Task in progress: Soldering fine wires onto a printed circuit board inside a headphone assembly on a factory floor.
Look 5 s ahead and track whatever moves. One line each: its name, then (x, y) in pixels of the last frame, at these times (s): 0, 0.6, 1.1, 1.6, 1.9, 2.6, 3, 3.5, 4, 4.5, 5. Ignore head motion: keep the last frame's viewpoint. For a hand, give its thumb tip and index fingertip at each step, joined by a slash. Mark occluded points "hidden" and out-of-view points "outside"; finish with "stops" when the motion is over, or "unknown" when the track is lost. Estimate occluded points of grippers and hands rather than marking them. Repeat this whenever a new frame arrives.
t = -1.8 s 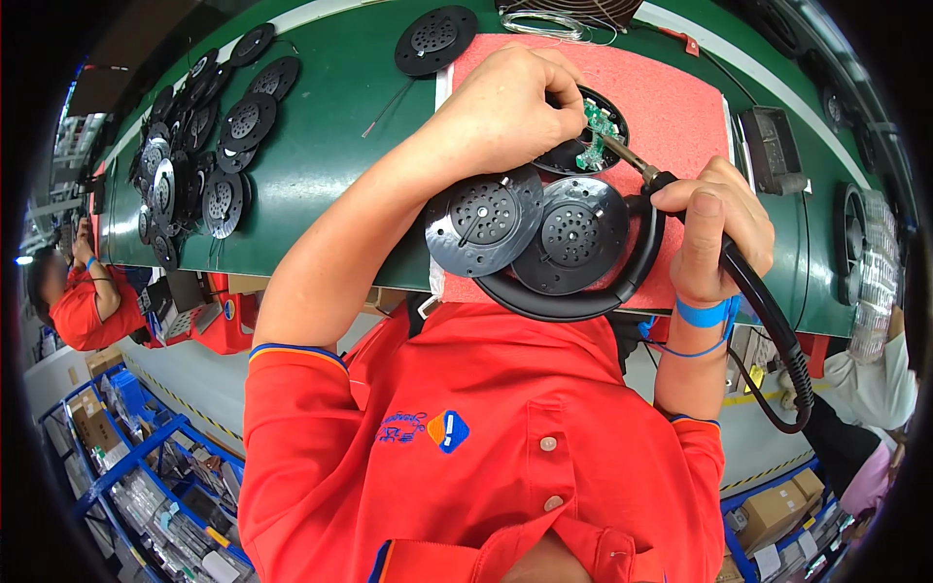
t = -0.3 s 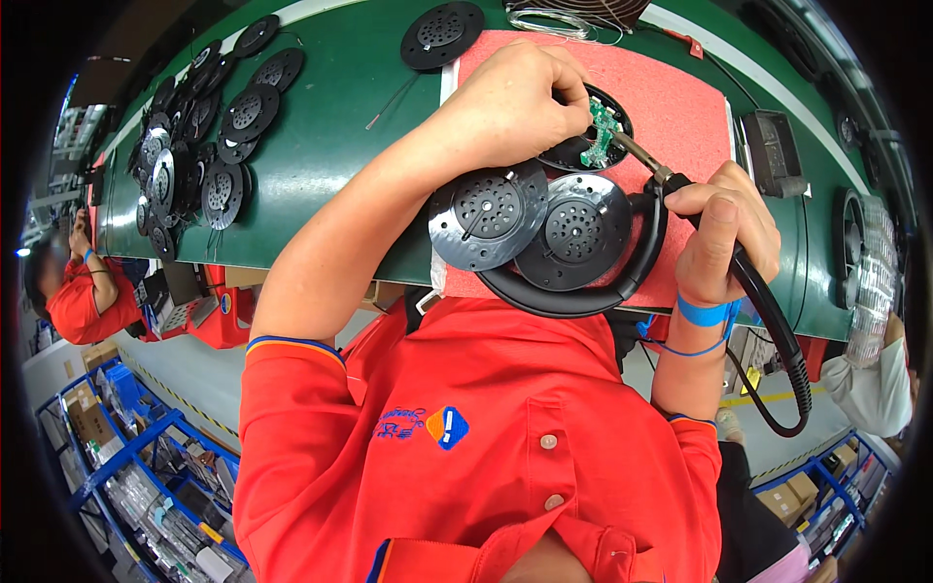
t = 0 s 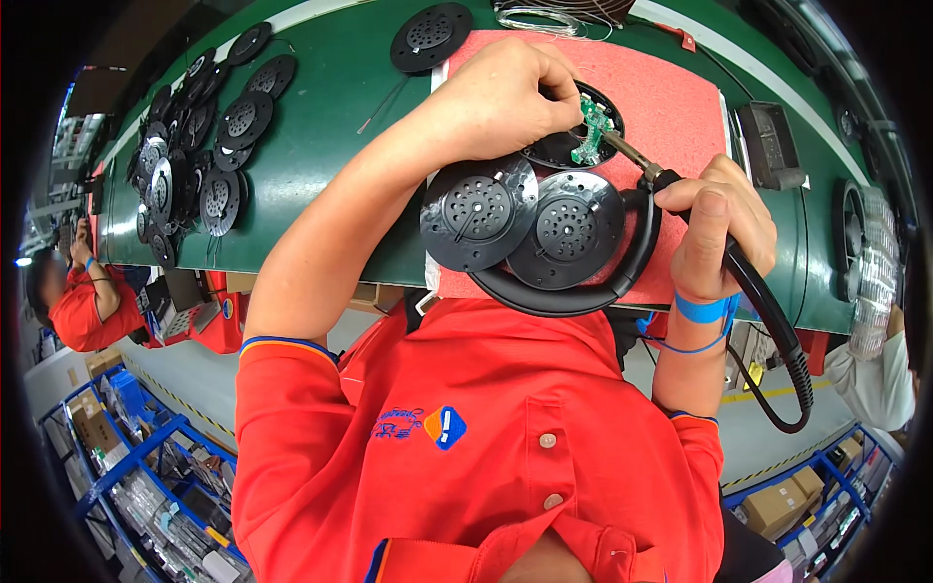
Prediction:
left hand: (570, 116)/(567, 107) (575, 121)/(564, 114) (571, 119)/(566, 110) (573, 121)/(566, 112) (584, 123)/(579, 111) (570, 121)/(577, 118) stops
right hand: (706, 184)/(675, 196) (694, 184)/(667, 196) (690, 184)/(666, 198) (721, 193)/(684, 201) (723, 190)/(693, 203) (689, 184)/(670, 203) (692, 189)/(667, 201) (705, 186)/(681, 207) (687, 181)/(670, 202) (691, 185)/(666, 200) (676, 181)/(664, 201)

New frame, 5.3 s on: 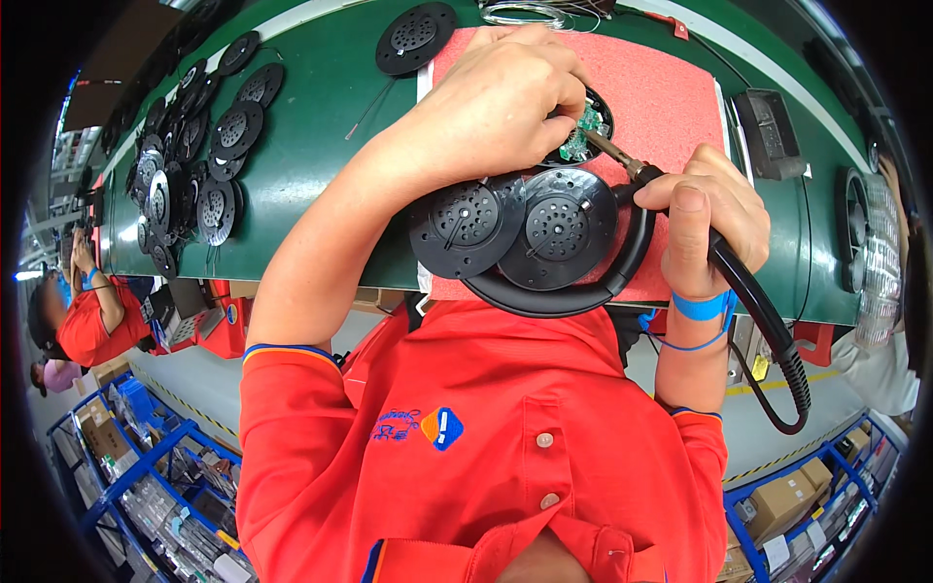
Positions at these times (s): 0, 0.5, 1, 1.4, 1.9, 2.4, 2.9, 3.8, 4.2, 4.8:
soldering iron: (676, 204) (711, 270) (637, 285) (635, 287) (709, 247) (680, 217) (670, 211) (620, 289) (824, 258) (837, 92)
black headphone assembly: (553, 219) (550, 219) (553, 212) (551, 214) (552, 213) (552, 217) (551, 218) (546, 211) (789, 155) hidden
left hand: (559, 116)/(561, 113) (563, 123)/(560, 116) (562, 114)/(555, 106) (557, 120)/(557, 112) (556, 120)/(555, 117) (559, 120)/(546, 119) (554, 120)/(549, 119) (549, 104)/(540, 90) outside outside
right hand: (670, 177)/(656, 198) (648, 335)/(670, 271) (596, 302)/(603, 302) (593, 301)/(601, 305) (691, 320)/(684, 235) (696, 216)/(654, 207) (673, 204)/(646, 201) (585, 319)/(596, 316) (776, 261)/(799, 272) (824, 93)/(833, 80)

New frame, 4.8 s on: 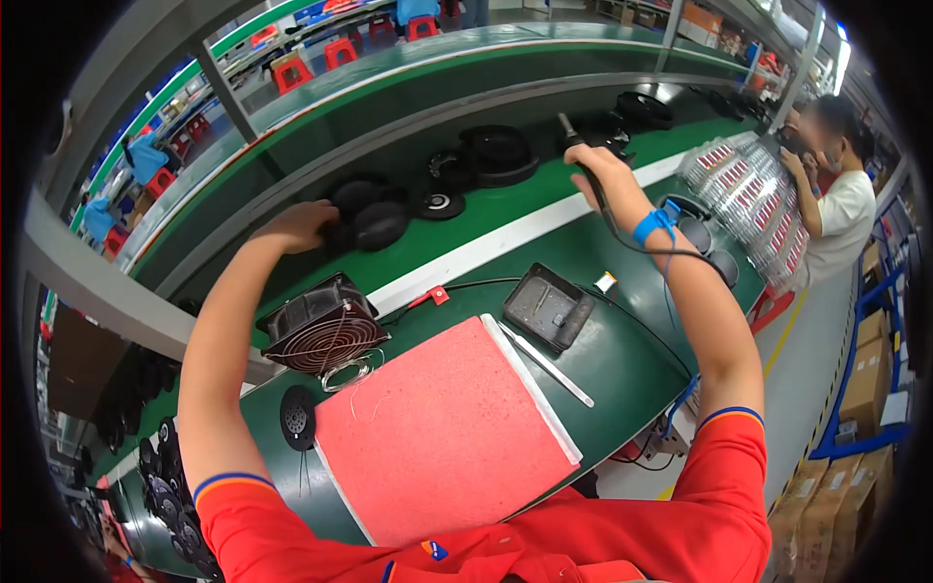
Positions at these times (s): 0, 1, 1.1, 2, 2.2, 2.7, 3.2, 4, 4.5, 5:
soldering iron: (586, 166) (511, 442) (500, 448) (445, 411) (432, 415) (442, 409) (416, 422) (421, 424) (457, 446) (456, 460)
black headphone assembly: (595, 137) (415, 489) (408, 499) (406, 493) (400, 496) (398, 499) (398, 499) (398, 499) (414, 489) (412, 488)
black speaker disc with wires: (299, 417) (299, 417) (299, 417) (299, 417) (296, 431) (447, 510) (431, 508) (428, 498) (432, 486) (428, 488)
left hand: (317, 242)/(333, 224) (372, 444)/(358, 423) (396, 434)/(385, 412) (309, 467)/(312, 460) (307, 467)/(306, 463) (411, 456)/(412, 454) (384, 450)/(390, 445) (387, 441)/(386, 435) (387, 429)/(388, 419) (386, 427)/(383, 420)
right hand: (580, 181)/(576, 162) (503, 465)/(490, 462) (492, 470)/(480, 468) (449, 431)/(426, 430) (435, 436)/(412, 432) (429, 437)/(415, 419) (399, 448)/(389, 426) (406, 447)/(393, 427) (452, 466)/(448, 428) (453, 472)/(451, 441)

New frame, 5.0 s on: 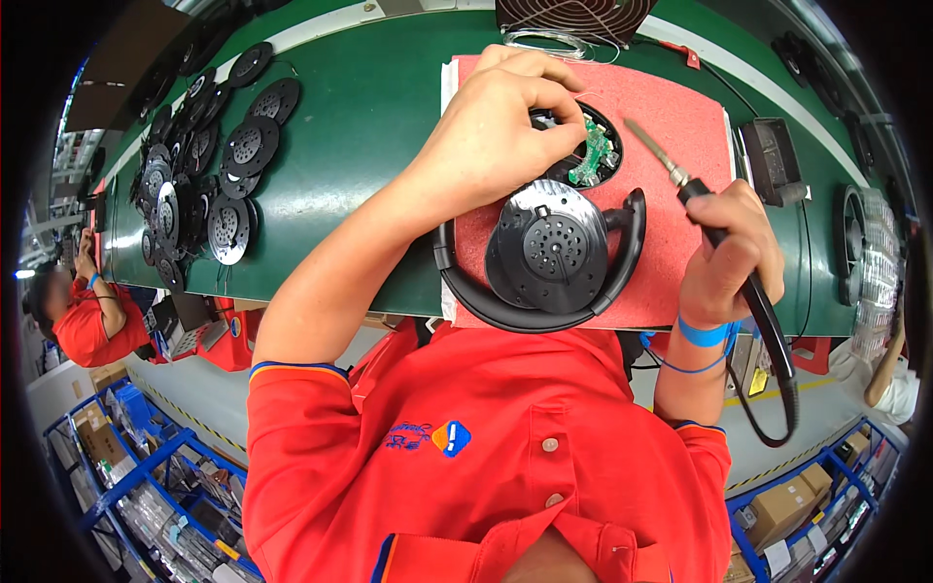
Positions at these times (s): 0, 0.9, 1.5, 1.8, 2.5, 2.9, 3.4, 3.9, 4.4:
soldering iron: (714, 226) (691, 149) (776, 236) (762, 225) (720, 226) (716, 222) stops
metal tweezers: (746, 163) (746, 163) (746, 163) (752, 199) (669, 212) (652, 209) stops
left hand: (571, 135)/(570, 126) (596, 159)/(597, 151) (593, 133)/(592, 135) (593, 140)/(591, 142) (606, 154)/(611, 171) stops
right hand: (733, 237)/(696, 200) (625, 161)/(656, 116) (759, 219)/(772, 197) (751, 228)/(755, 202) (683, 221)/(694, 222) (677, 219)/(688, 218) stops

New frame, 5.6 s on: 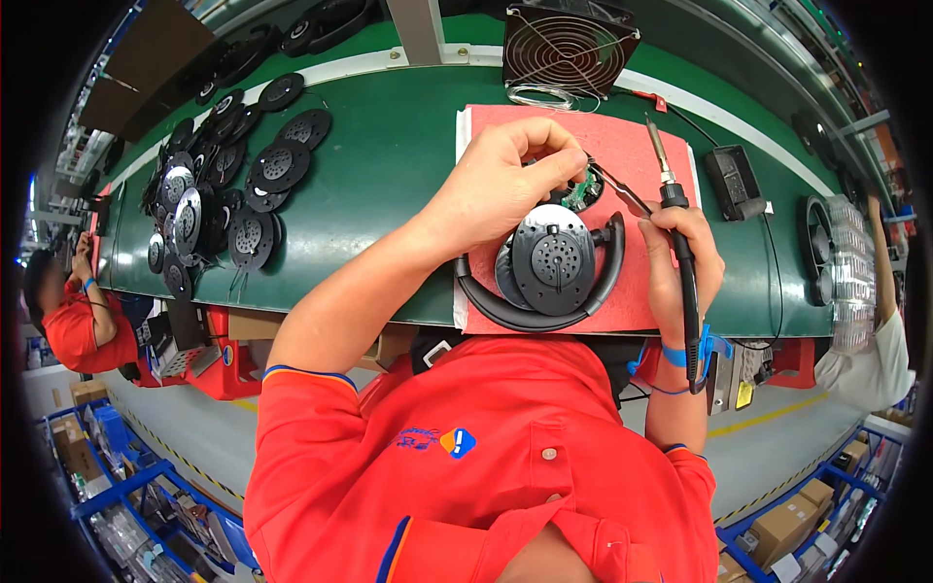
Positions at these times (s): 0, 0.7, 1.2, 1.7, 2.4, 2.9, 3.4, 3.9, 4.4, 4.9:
soldering iron: (679, 226) (676, 227) (676, 227) (676, 227) (675, 228) (715, 235) (660, 184) (654, 211) (688, 231) (667, 240)
metal tweezers: (625, 192) (625, 191) (624, 192) (624, 192) (625, 195) (678, 207) (669, 198) stops
left hand: (584, 159)/(581, 169) (585, 161)/(586, 167) (588, 161)/(586, 167) (585, 160)/(586, 168) (587, 161)/(589, 169) (585, 169)/(584, 174) (586, 188)/(585, 181) (561, 169)/(559, 160) (561, 178)/(555, 174) (560, 178)/(554, 176)

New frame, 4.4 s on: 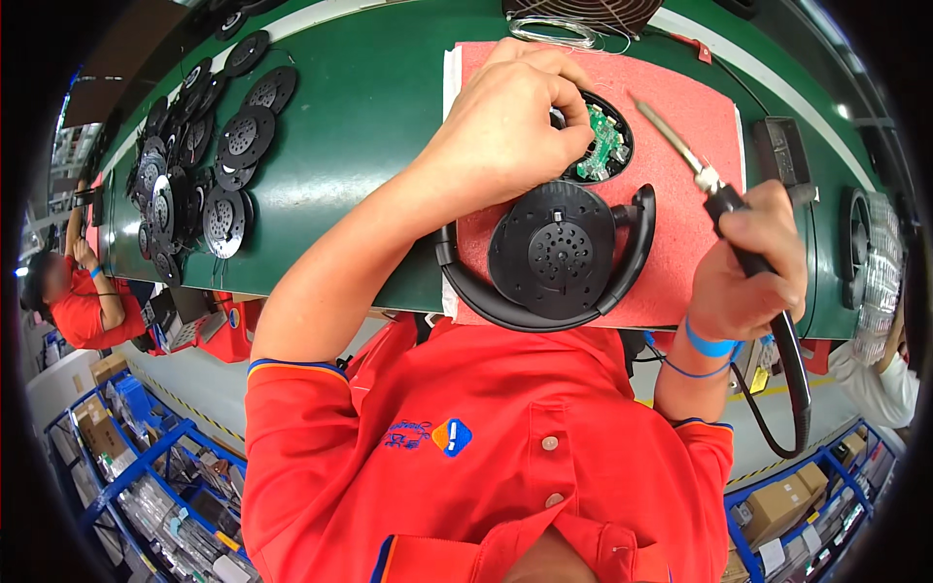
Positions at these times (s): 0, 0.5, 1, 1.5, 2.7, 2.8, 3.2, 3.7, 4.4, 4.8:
soldering iron: (741, 240) (710, 238) (697, 231) (693, 230) (722, 241) (722, 242) (716, 239) (700, 233) (692, 229) (704, 230)
right hand: (768, 303)/(727, 204) (730, 224)/(695, 226) (698, 200)/(679, 213) (692, 196)/(675, 213) (743, 217)/(708, 224) (740, 212)/(707, 222) (724, 209)/(701, 219) (695, 198)/(682, 214) (690, 197)/(678, 212) (703, 197)/(687, 213)

